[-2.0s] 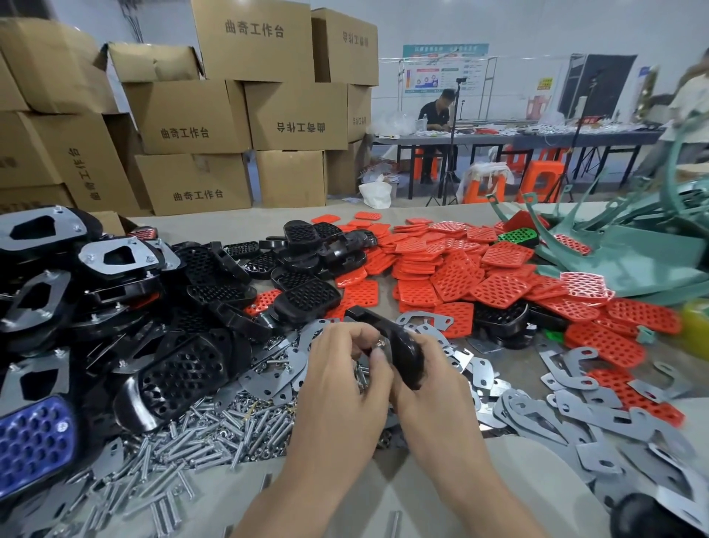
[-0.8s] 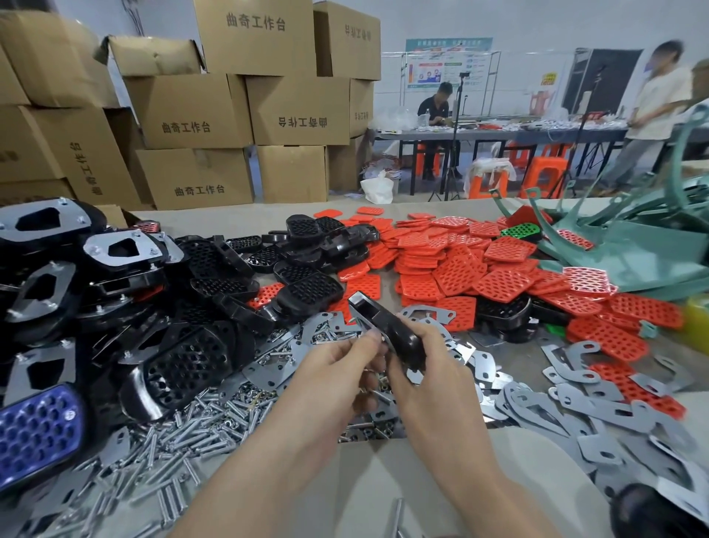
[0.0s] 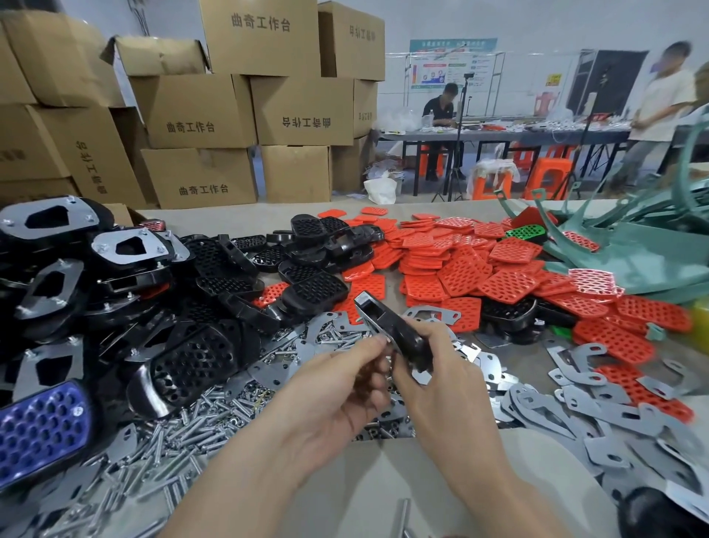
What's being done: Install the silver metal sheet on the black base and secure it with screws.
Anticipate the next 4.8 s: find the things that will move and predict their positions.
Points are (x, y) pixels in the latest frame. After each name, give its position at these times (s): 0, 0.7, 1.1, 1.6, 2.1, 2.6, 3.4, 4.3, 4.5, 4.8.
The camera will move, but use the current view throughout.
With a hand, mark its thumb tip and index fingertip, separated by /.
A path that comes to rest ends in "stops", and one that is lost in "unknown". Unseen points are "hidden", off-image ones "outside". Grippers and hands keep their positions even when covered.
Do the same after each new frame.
black base with silver metal plate: (395, 331) (425, 322) (440, 314) (431, 301) (419, 310) (411, 314) (389, 318) stops
left hand: (392, 337)/(399, 353) (335, 319)/(342, 323) (362, 333)/(367, 336) (307, 403)/(319, 401) (323, 406)/(336, 385) (311, 379)/(306, 383) (384, 353)/(383, 351) (386, 348)/(383, 352) (379, 353)/(394, 350) (382, 347)/(387, 353)
right hand: (387, 358)/(391, 330) (428, 337)/(428, 337) (445, 327)/(439, 315) (446, 326)/(432, 312) (428, 339)/(417, 330) (414, 340)/(407, 334) (390, 349)/(403, 330) (390, 347)/(412, 343) (393, 347)/(412, 339) (387, 348)/(410, 345)

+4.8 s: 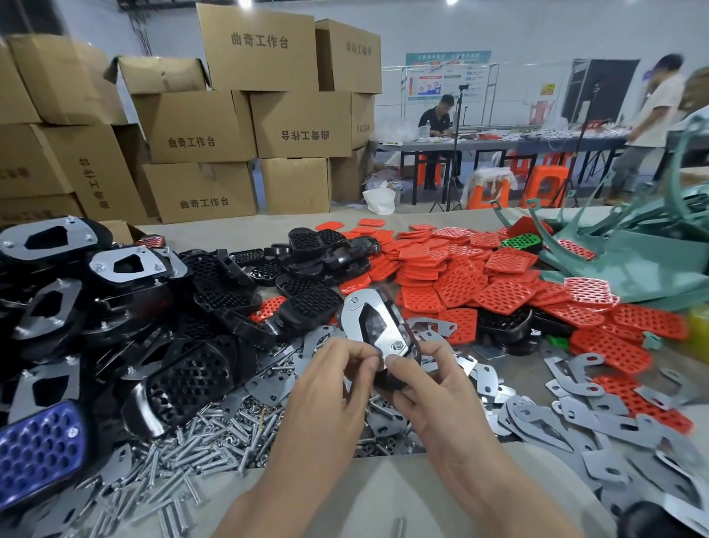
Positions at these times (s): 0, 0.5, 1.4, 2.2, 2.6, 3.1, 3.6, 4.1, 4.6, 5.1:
left hand: (376, 363)/(380, 368) (372, 361)/(384, 361) (372, 363)/(377, 361) (377, 360)/(372, 363) (380, 358)/(375, 333) (375, 356)/(380, 350) (376, 358)/(384, 332) (377, 359)/(390, 353) (379, 359)/(379, 343) (373, 361)/(393, 347)
right hand: (381, 363)/(402, 361) (384, 359)/(409, 358) (383, 359)/(397, 353) (384, 359)/(398, 355) (390, 355)/(400, 352) (386, 354)/(402, 350) (392, 354)/(404, 350) (386, 355)/(401, 349) (389, 359)/(398, 355) (395, 357)/(400, 346)

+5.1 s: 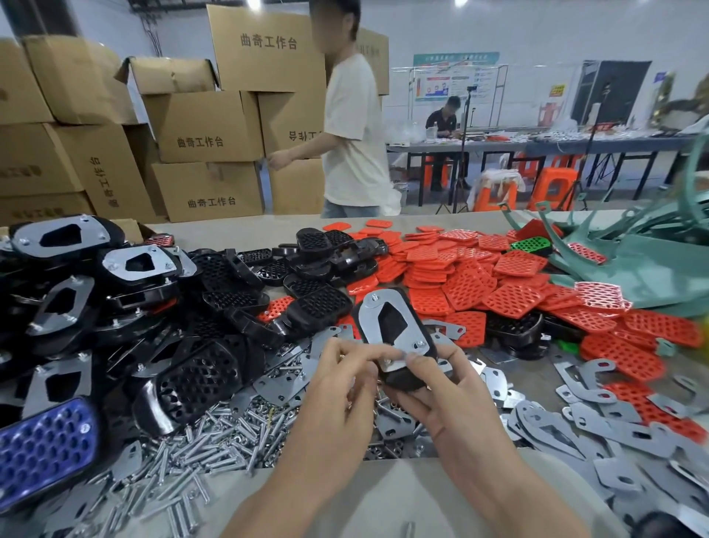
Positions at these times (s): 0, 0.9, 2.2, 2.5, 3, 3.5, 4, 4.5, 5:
black base with silver metal plate: (394, 333) (392, 334) (394, 332) (385, 335) (386, 332) (384, 335) (382, 334) (385, 328) (437, 338)
left hand: (383, 363)/(403, 349) (380, 366)/(401, 364) (384, 365)/(376, 365) (378, 363)/(375, 373) (377, 352)/(383, 376) (363, 384)/(375, 381) (375, 354)/(389, 383) (380, 361)/(375, 376) (420, 433)/(436, 428)
right hand: (405, 360)/(410, 348) (396, 361)/(411, 352) (397, 364)/(413, 355) (385, 368)/(403, 362) (386, 367)/(406, 361) (386, 367)/(408, 365) (386, 370)/(403, 357) (387, 365)/(408, 358) (450, 330)/(445, 318)

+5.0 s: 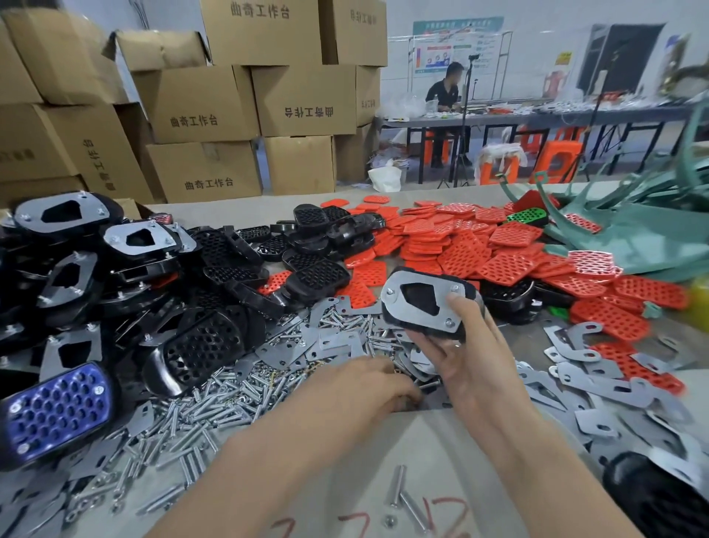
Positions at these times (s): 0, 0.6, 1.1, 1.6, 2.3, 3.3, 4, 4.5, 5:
black base with silver metal plate: (430, 303) (437, 315) (416, 322) (415, 321) (413, 322) (418, 320) (423, 320) (420, 321) (408, 323)
left hand: (412, 390)/(428, 387) (381, 336)/(383, 335) (383, 331)/(384, 328) (376, 334)/(393, 327) (375, 331)/(376, 337) (366, 327)/(378, 298) (357, 394)/(368, 390) (362, 384)/(356, 392) (359, 332)/(371, 319)
right hand: (442, 295)/(437, 284) (429, 308)/(418, 300) (408, 313)/(399, 309) (409, 311)/(401, 308) (403, 317)/(400, 310) (412, 309)/(403, 296) (415, 307)/(411, 301) (412, 311)/(409, 303) (402, 316)/(402, 303)

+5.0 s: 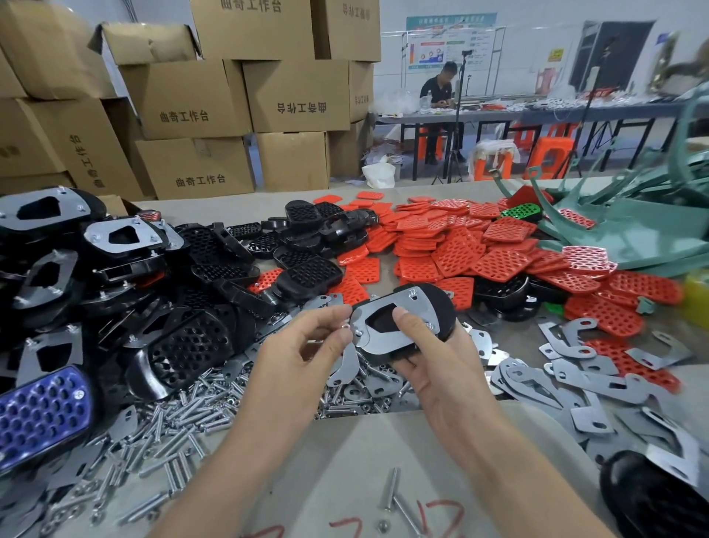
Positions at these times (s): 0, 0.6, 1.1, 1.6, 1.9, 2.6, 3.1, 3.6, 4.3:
left hand: (350, 332)/(362, 318) (362, 335)/(365, 334) (356, 336)/(367, 326) (354, 331)/(361, 329) (356, 329)/(371, 313) (347, 335)/(367, 324) (356, 329)/(357, 310) (355, 332)/(370, 328) (350, 339)/(367, 326)

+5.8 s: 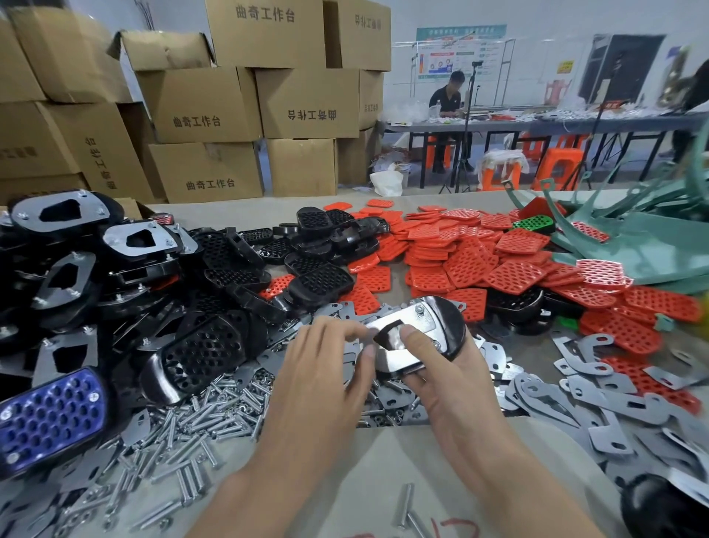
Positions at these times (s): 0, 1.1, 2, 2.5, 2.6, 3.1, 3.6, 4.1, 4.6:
black base with silver metal plate: (413, 336) (410, 328) (418, 324) (313, 263) (246, 231) (63, 195) (68, 206) stops
black perforated plastic base: (320, 285) (320, 285) (320, 285) (320, 285) (320, 285) (320, 285) (324, 280) (371, 261) (433, 310)
left hand: (366, 348)/(369, 342) (372, 341)/(368, 360) (375, 336)/(376, 357) (272, 270)/(280, 304) (202, 242)/(212, 265) (21, 161)/(29, 178) (270, 230)/(265, 240) (336, 243)/(337, 247) (369, 340)/(347, 342)
right hand: (401, 333)/(406, 315) (391, 334)/(406, 309) (397, 329)/(416, 301) (295, 251)/(297, 239) (220, 209)/(241, 214) (319, 259)/(323, 247) (314, 279)/(347, 257) (371, 248)/(366, 246) (445, 304)/(434, 297)

